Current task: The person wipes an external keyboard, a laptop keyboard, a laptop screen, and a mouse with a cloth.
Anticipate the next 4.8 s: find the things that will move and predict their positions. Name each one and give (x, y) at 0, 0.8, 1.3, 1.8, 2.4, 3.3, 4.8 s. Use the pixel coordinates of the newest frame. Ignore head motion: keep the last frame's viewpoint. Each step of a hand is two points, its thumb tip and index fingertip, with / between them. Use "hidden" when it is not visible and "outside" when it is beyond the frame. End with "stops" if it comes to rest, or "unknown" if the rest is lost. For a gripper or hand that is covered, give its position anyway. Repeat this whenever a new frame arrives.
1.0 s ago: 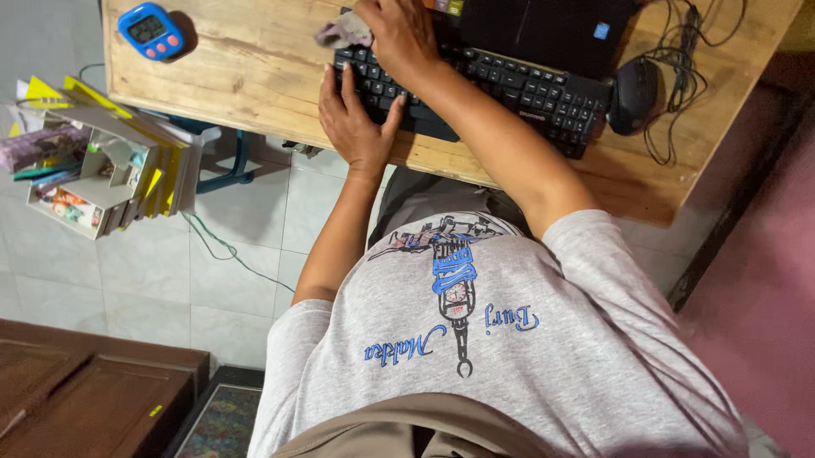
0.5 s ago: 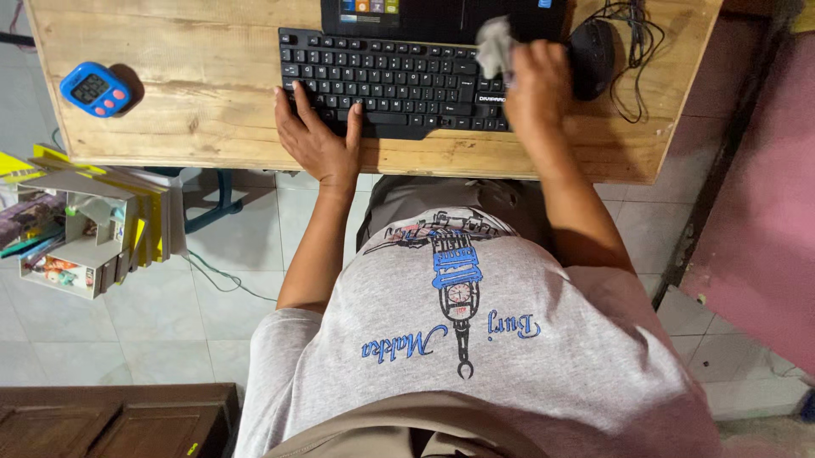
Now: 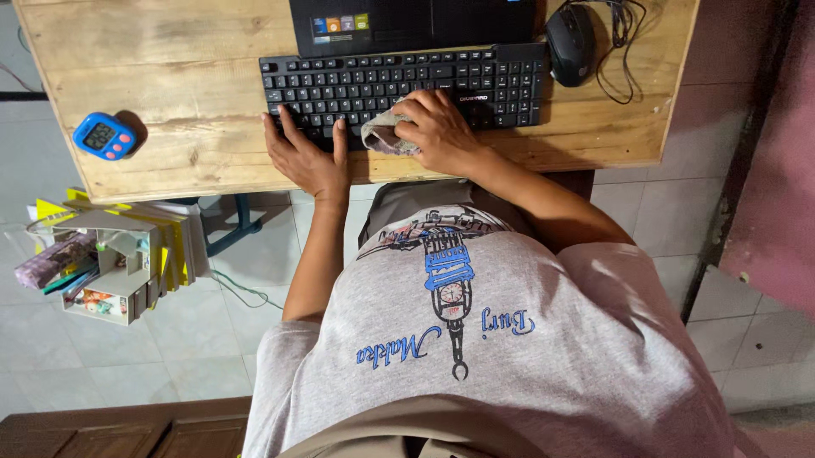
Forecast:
small grey cleaning cloth: (386, 132) (530, 45) (472, 89) (477, 116) (454, 119) (561, 25) (538, 73)
left hand: (339, 120)/(278, 107) (337, 120)/(275, 108) (335, 120)/(273, 107) (337, 121)/(275, 108) (363, 129)/(277, 105) (373, 139)/(292, 100) (372, 138)/(291, 98)
right hand: (414, 140)/(407, 133) (543, 78)/(544, 46) (495, 109)/(480, 88) (504, 125)/(489, 119) (479, 132)/(464, 120) (554, 64)/(560, 45) (537, 105)/(541, 90)

